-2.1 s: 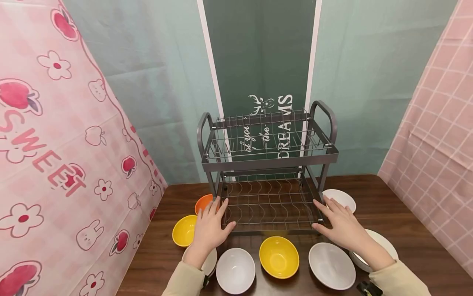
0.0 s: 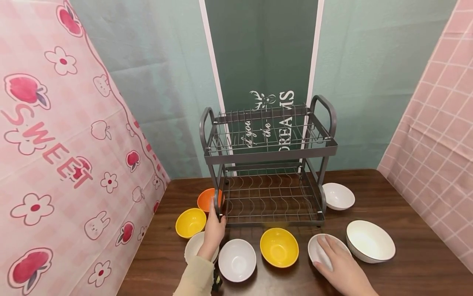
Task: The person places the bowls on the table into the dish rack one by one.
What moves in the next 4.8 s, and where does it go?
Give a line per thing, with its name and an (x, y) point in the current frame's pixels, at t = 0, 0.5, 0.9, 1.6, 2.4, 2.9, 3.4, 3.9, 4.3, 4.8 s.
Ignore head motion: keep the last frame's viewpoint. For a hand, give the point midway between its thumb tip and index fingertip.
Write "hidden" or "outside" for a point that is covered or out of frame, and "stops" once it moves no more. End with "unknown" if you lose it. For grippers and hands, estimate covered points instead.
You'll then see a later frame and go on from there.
white bowl: (326, 253) (326, 253) (326, 253) (332, 252) (332, 250) (327, 243) (317, 232) (303, 226) (291, 225) (279, 229)
left hand: (223, 210) (225, 214) (225, 214) (225, 215) (225, 215) (224, 212) (224, 212) (232, 214) (247, 220) (265, 227)
right hand: (321, 253) (317, 267) (319, 272) (326, 278) (328, 275) (324, 267) (316, 252) (303, 246) (292, 247) (282, 252)

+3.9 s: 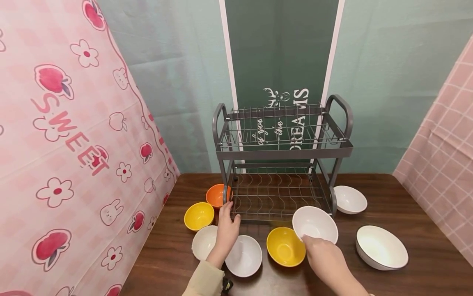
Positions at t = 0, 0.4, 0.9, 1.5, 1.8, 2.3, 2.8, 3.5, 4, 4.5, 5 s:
white bowl: (315, 226) (303, 223) (290, 226) (287, 228) (285, 228) (280, 224) (273, 217) (279, 214) (278, 211) (279, 204) (283, 196)
left hand: (240, 210) (255, 217) (273, 225) (275, 231) (274, 230) (270, 229) (263, 221) (269, 218) (269, 217) (265, 211) (265, 220)
right hand: (311, 247) (300, 247) (290, 251) (288, 255) (286, 255) (280, 249) (293, 225) (294, 219) (290, 215) (291, 207) (293, 199)

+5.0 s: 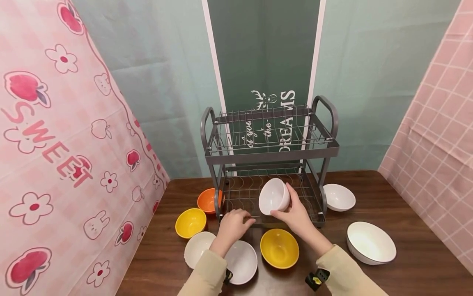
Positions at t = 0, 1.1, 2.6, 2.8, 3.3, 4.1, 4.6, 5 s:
white bowl: (274, 197) (267, 183) (260, 176) (259, 175) stops
right hand: (285, 199) (275, 183) (265, 176) (263, 176) stops

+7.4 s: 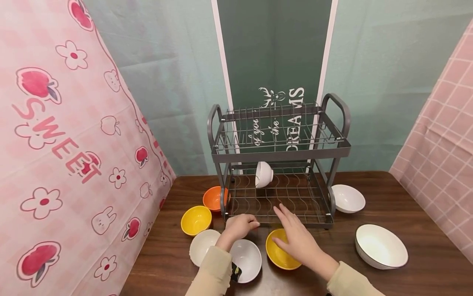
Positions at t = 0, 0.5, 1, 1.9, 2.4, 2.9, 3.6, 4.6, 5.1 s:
yellow bowl: (281, 251) (281, 251) (281, 251) (286, 248) (288, 250) (291, 249) (288, 235) (281, 234) (276, 226)
left hand: (262, 228) (262, 229) (262, 229) (262, 229) (262, 229) (263, 229) (270, 217) (271, 227) (266, 224)
right hand: (279, 225) (278, 247) (278, 263) (286, 276) (288, 279) (289, 277) (284, 262) (278, 258) (282, 240)

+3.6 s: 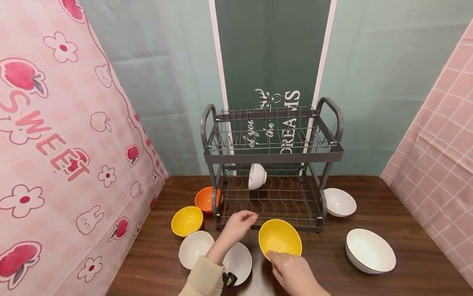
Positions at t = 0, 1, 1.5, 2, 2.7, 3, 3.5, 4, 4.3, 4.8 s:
yellow bowl: (280, 239) (273, 237) (268, 229) (270, 226) (272, 226) (272, 225) (272, 220) (276, 213) (280, 209) (282, 205)
left hand: (262, 219) (263, 229) (258, 226) (260, 227) (262, 230) (262, 228) (263, 224) (260, 215) (255, 221) (259, 223)
right hand: (275, 265) (269, 261) (273, 243) (283, 233) (284, 233) (283, 232) (282, 227) (285, 219) (290, 217) (291, 211)

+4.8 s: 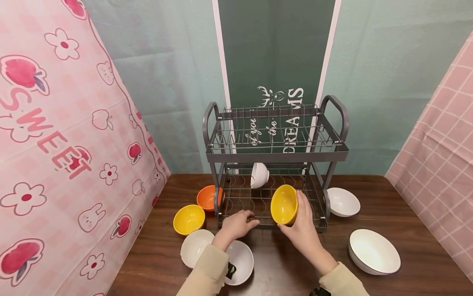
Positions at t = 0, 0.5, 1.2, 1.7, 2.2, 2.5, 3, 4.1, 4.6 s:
yellow bowl: (285, 205) (284, 198) (277, 186) (274, 181) (271, 177) (270, 176) stops
right hand: (294, 211) (294, 203) (285, 189) (282, 184) (278, 179) (275, 177) stops

